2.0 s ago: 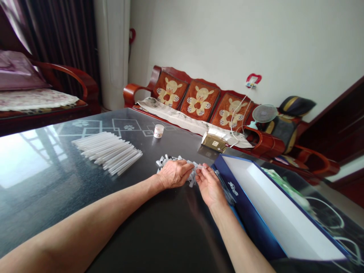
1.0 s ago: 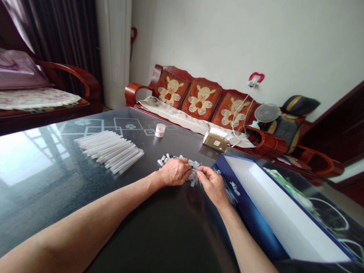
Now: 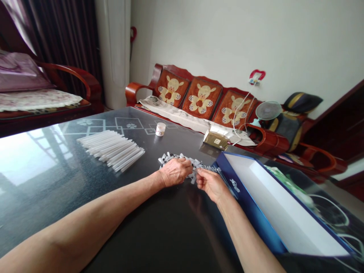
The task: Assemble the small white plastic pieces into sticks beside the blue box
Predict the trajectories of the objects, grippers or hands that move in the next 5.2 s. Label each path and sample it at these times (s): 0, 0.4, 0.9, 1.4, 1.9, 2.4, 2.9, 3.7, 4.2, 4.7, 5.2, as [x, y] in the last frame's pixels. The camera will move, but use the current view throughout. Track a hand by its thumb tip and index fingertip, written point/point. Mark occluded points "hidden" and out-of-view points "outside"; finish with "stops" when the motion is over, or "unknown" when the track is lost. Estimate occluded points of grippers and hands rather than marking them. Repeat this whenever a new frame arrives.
translucent white pen barrel: [192, 168] [193, 170] [194, 164] [194, 167] [194, 166] [251, 175] hidden hidden hidden hidden hidden
translucent white pen barrel: hidden hidden hidden hidden hidden hidden hidden hidden [143, 151] [173, 161] [171, 144]
left hand: [190, 172]/[186, 173] [190, 173]/[187, 176] [193, 167]/[189, 168] [189, 168]/[186, 171] [190, 164]/[191, 160] [183, 153]/[186, 152] [181, 155]/[185, 155] [138, 154]/[134, 153] [142, 153]/[140, 153] [173, 162]/[176, 155] [167, 149]/[171, 143]
right hand: [197, 170]/[197, 172] [197, 171]/[200, 174] [201, 166]/[199, 165] [198, 169]/[197, 169] [201, 171]/[197, 169] [260, 183]/[258, 186] unknown

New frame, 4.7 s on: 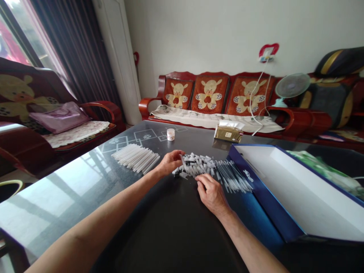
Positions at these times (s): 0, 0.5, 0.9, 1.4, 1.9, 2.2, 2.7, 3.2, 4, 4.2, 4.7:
translucent white pen barrel: [183, 161] [179, 146] [176, 149] [177, 153] [183, 157] [188, 158] [189, 159] [180, 158] stops
thin pen refill: hidden hidden hidden hidden hidden hidden hidden hidden hidden [224, 174] [207, 164]
small pen tip piece: hidden hidden hidden hidden [189, 163] [194, 158] [194, 159] [188, 175] hidden hidden hidden
left hand: [182, 161]/[185, 155] [176, 151]/[179, 146] [175, 152]/[176, 149] [176, 154]/[179, 151] [183, 157]/[187, 151] [189, 162]/[192, 157] [190, 162]/[192, 157] [185, 157]/[187, 152] [186, 157]/[187, 153] stops
right hand: [200, 182]/[194, 180] [200, 181]/[194, 179] [192, 180]/[185, 177] [179, 177]/[177, 177] [191, 164]/[191, 161] [197, 159]/[198, 157] [196, 160]/[197, 158] [192, 176]/[189, 174] [221, 171]/[222, 175] [222, 172]/[223, 174] [206, 155]/[207, 152]

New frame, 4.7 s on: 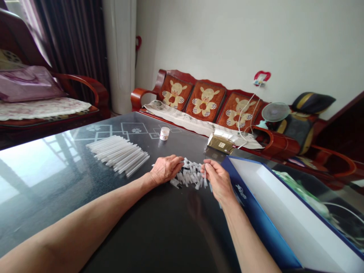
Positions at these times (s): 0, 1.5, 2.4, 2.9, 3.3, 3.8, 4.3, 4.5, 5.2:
translucent white pen barrel: [175, 162] [179, 165] [176, 164] [181, 166] [181, 168] stops
thin pen refill: [205, 174] [192, 166] hidden hidden hidden hidden hidden hidden hidden
small pen end plug: hidden hidden [182, 179] [190, 169] [190, 170] [191, 170] [193, 171] stops
left hand: [183, 164]/[183, 160] [186, 169]/[188, 164] [181, 166]/[184, 163] [184, 171]/[187, 167] [186, 172]/[188, 169] [186, 171]/[186, 172] stops
right hand: [206, 164]/[205, 161] [204, 164]/[206, 164] [183, 180]/[183, 180] [193, 169]/[194, 166] [191, 170]/[192, 167] [192, 170]/[193, 167] [194, 169]/[192, 173] [195, 170]/[193, 177] [196, 172]/[193, 171]

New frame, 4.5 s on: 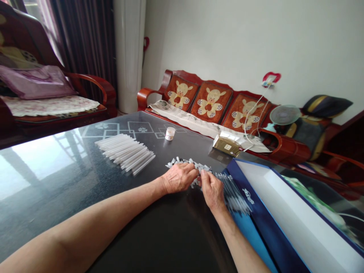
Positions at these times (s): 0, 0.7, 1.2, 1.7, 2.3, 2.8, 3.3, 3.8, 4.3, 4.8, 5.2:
translucent white pen barrel: [187, 171] [186, 171] [186, 171] [187, 171] [187, 171] [198, 156] [169, 145] [180, 162] [187, 168] [191, 170] [193, 173]
translucent pen cap: hidden hidden hidden hidden hidden hidden hidden [180, 186] [201, 170] [198, 171] [198, 174]
left hand: [195, 176]/[194, 177] [194, 175]/[193, 175] [193, 175]/[193, 175] [194, 176]/[194, 176] [193, 176]/[195, 176] [194, 162]/[192, 164] [175, 142]/[177, 142] [188, 163]/[189, 156] [191, 172]/[195, 166] [192, 173]/[190, 172] [192, 174]/[188, 175]
right hand: [202, 172]/[199, 179] [202, 173]/[199, 172] [201, 174]/[199, 173] [202, 173]/[199, 176] [201, 173]/[198, 178] [211, 167]/[205, 174] [182, 184]/[177, 180] [183, 187]/[179, 185] [204, 171]/[207, 170] [199, 171]/[201, 168] [200, 172]/[199, 171]

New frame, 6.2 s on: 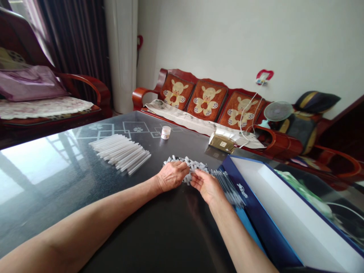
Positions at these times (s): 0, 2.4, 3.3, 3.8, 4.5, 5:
translucent white pen barrel: hidden hidden hidden [144, 163] [157, 159] [181, 157]
left hand: [185, 172]/[184, 175] [182, 168]/[190, 164] [160, 156]/[161, 158] [149, 157]/[152, 157] [158, 165]/[163, 162] [178, 162]/[180, 157]

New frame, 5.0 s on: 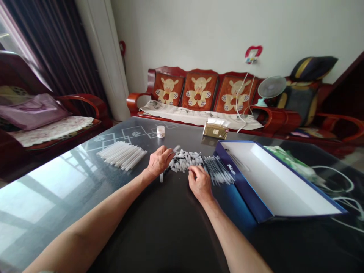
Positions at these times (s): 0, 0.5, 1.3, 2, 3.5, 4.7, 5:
translucent white pen barrel: [173, 151] [174, 157] [174, 161] [176, 161] [168, 159] [173, 163] [171, 161]
thin pen refill: hidden hidden hidden [208, 170] [192, 154] [190, 161] hidden
left hand: [171, 155]/[172, 151] [173, 161]/[182, 154] [181, 166]/[182, 162] [180, 165]/[184, 158] [177, 159]/[177, 156] [182, 167]/[186, 163] [179, 163]/[184, 157]
right hand: [192, 171]/[188, 169] [204, 170]/[205, 171] [210, 171]/[210, 173] [209, 172]/[210, 174] [201, 165]/[198, 162] [200, 163]/[201, 162] [194, 169]/[191, 163]

